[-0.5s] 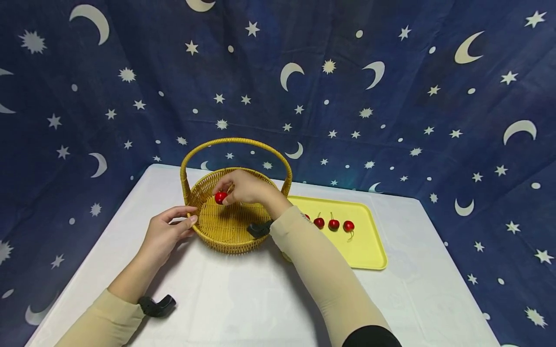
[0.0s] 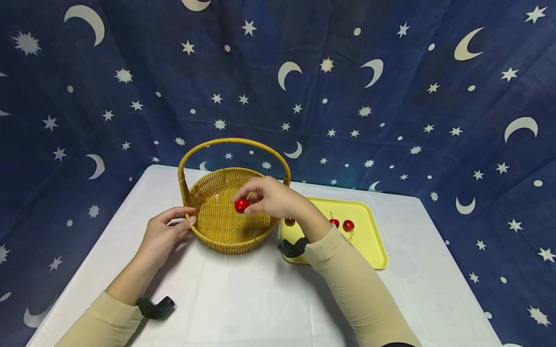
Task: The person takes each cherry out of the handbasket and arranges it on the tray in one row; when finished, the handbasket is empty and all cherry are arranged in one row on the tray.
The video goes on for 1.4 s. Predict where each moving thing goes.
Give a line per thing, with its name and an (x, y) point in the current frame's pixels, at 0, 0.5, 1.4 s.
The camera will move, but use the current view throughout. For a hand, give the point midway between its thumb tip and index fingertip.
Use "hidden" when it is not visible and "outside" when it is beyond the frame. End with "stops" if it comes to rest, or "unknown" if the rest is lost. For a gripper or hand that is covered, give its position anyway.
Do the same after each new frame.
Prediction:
red cherry: (242, 205) (310, 224) (365, 229)
right hand: (241, 208) (310, 227) (366, 231)

